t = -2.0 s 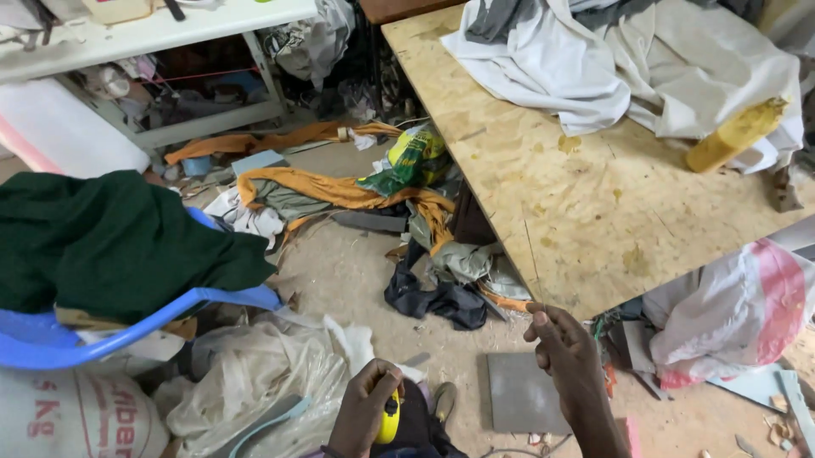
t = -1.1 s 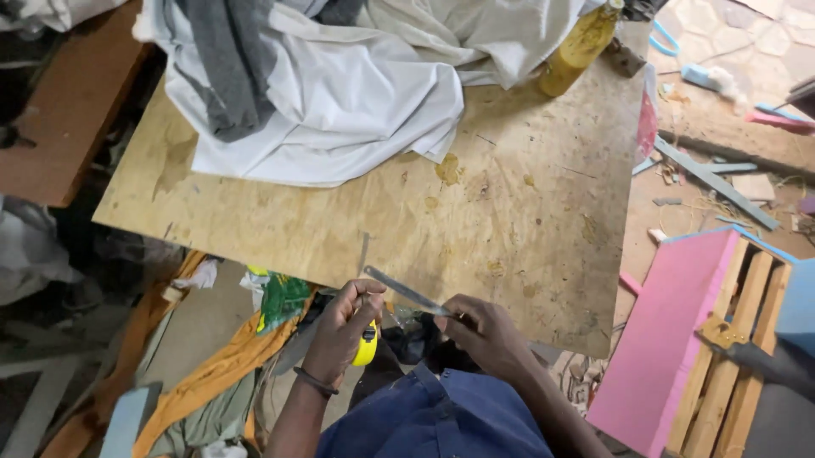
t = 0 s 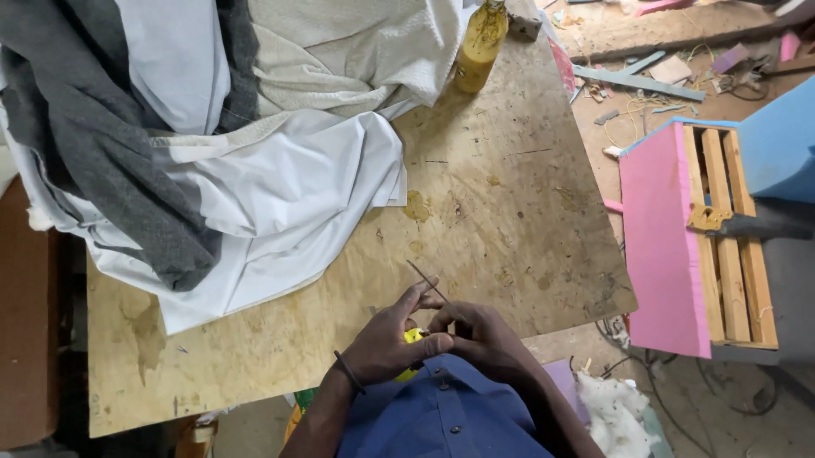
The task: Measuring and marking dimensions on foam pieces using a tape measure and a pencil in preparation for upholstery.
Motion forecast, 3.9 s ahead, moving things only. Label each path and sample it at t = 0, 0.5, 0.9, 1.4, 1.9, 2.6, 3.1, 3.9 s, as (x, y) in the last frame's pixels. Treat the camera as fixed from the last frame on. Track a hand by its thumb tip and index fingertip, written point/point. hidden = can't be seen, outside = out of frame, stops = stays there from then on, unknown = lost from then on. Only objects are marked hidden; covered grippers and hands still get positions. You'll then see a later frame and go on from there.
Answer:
yellow tape measure: (410, 350) (305, 363) (310, 372) (313, 381) (312, 367) (315, 323) (321, 320) (325, 317)
dark hacksaw blade: (455, 309) (574, 319) (442, 306) (424, 329) (438, 326) (438, 327) stops
left hand: (451, 340)/(434, 276) (330, 348)/(334, 347) (335, 343)/(336, 352) (335, 348)/(355, 332) (332, 337)/(339, 323) (350, 336)/(334, 304) (353, 338)/(333, 309) (357, 342)/(332, 308)
right hand: (423, 340)/(426, 334) (558, 283)/(560, 291) (398, 313)/(404, 293) (377, 342)/(382, 325) (432, 325)/(438, 322) (432, 328)/(415, 304) (435, 333)/(419, 312) (442, 337)/(424, 309)

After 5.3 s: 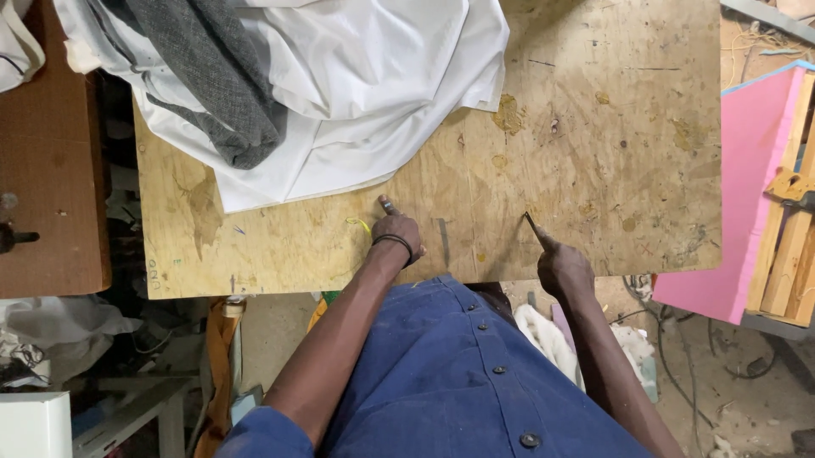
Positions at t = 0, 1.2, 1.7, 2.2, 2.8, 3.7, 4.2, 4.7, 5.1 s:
dark hacksaw blade: (554, 253) (554, 253) (553, 252) (555, 252) (555, 251) (514, 233) (524, 228) (522, 237) (551, 233)
right hand: (546, 255)/(534, 232) (546, 254)/(537, 232) (545, 253)/(537, 234) (546, 252)/(536, 231) (544, 252)/(535, 235) (510, 232)/(491, 213) (511, 224)/(503, 221) (516, 242)/(502, 223) (544, 232)/(534, 214)

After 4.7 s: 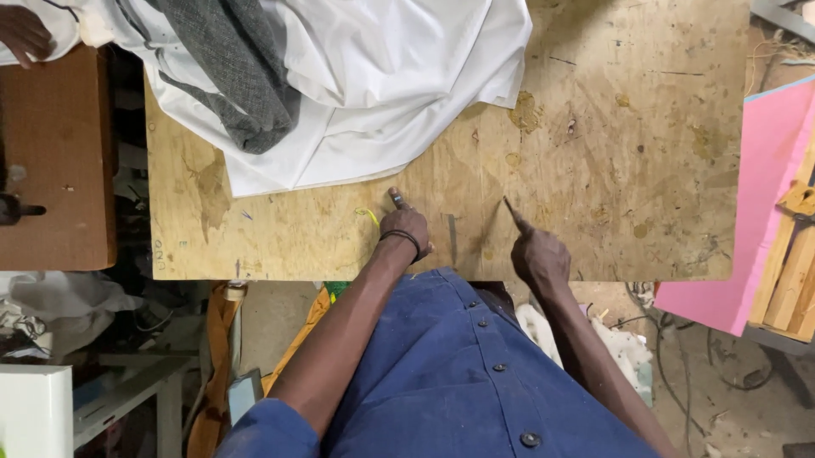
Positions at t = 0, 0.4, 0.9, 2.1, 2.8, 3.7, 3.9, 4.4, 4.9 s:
dark hacksaw blade: (531, 238) (560, 236) (527, 268) (557, 272) (574, 258) (597, 223) (597, 226) (559, 227) (601, 217)
left hand: (432, 257)/(406, 216) (431, 258)/(407, 216) (430, 251)/(413, 232) (431, 251)/(408, 221) (430, 253)/(406, 214) (430, 250)/(406, 217) (431, 251)/(408, 215) (430, 248)/(412, 224) (431, 247)/(409, 225)
right hand: (525, 242)/(512, 223) (554, 234)/(544, 215) (515, 271)/(504, 257) (544, 269)/(530, 249) (563, 255)/(546, 234) (589, 218)/(570, 193) (589, 223)/(569, 199) (552, 229)/(531, 208) (590, 213)/(578, 192)

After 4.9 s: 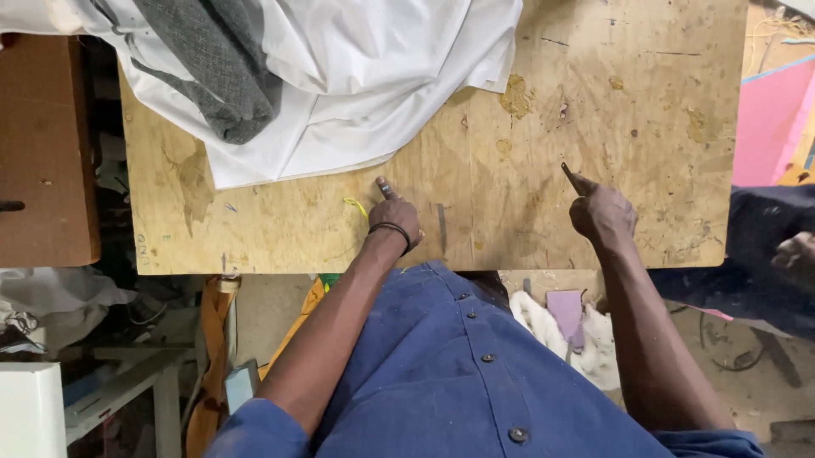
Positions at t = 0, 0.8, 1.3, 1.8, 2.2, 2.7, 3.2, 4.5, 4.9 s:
dark hacksaw blade: (592, 204) (640, 211) (578, 219) (530, 273) (526, 267) (530, 267) (562, 242) (530, 261) (530, 258)
left hand: (421, 237)/(398, 214) (420, 239)/(391, 197) (419, 238)/(402, 217) (414, 231)/(401, 218) (413, 233)/(400, 216) (413, 237)/(396, 217) (419, 239)/(393, 204) stops
right hand: (582, 199)/(569, 178) (641, 212)/(627, 187) (569, 215)/(558, 184) (523, 270)/(524, 241) (520, 265)/(524, 241) (522, 264)/(524, 240) (540, 235)/(546, 233) (522, 261)/(520, 231) (525, 259)/(524, 234)

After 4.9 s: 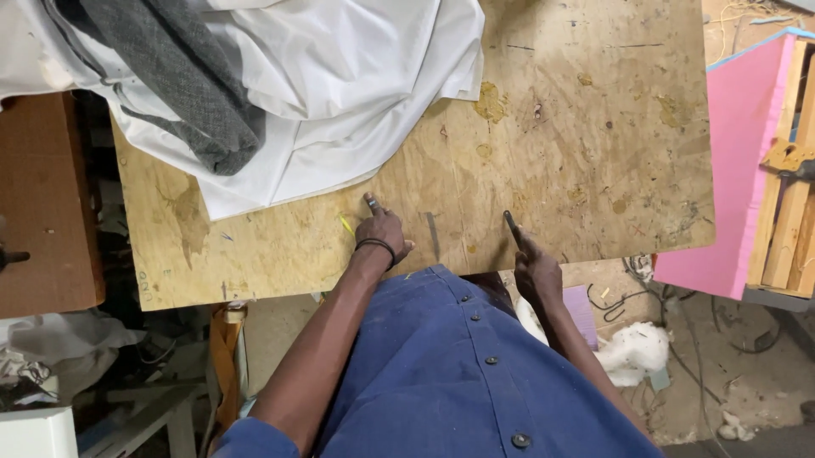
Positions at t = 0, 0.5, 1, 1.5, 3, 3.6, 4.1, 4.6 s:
dark hacksaw blade: (526, 254) (530, 251) (540, 248) (541, 248) (549, 272) (569, 225) (580, 233) (564, 232)
right hand: (522, 256)/(518, 232) (525, 250)/(522, 228) (531, 247)/(520, 226) (527, 245)/(515, 226) (525, 247)/(514, 230) (547, 209)/(548, 207) (544, 212)/(553, 225) (554, 221)/(543, 204)

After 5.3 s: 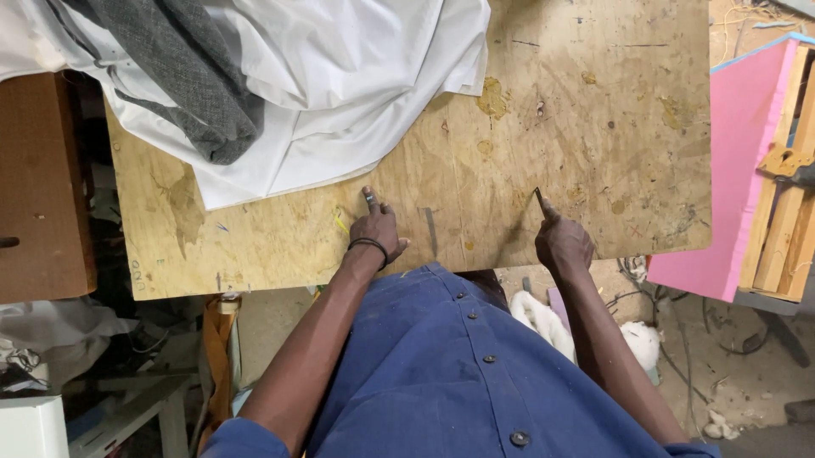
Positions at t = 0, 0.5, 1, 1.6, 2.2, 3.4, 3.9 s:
yellow tape measure: (373, 220) (374, 220) (374, 221) (419, 259) (441, 287) (356, 251) (359, 250)
dark hacksaw blade: (556, 232) (548, 238) (513, 280) (510, 248) (488, 260) (540, 238) (528, 283)
left hand: (408, 243)/(384, 207) (408, 244)/(383, 207) (407, 241)/(384, 208) (460, 237)/(450, 219) (491, 284)/(481, 263) (371, 228)/(372, 241) (371, 225)/(373, 237)
right hand: (547, 222)/(539, 204) (538, 230)/(533, 212) (492, 288)/(493, 269) (487, 242)/(490, 240) (467, 271)/(467, 264) (532, 244)/(527, 217) (500, 269)/(487, 253)

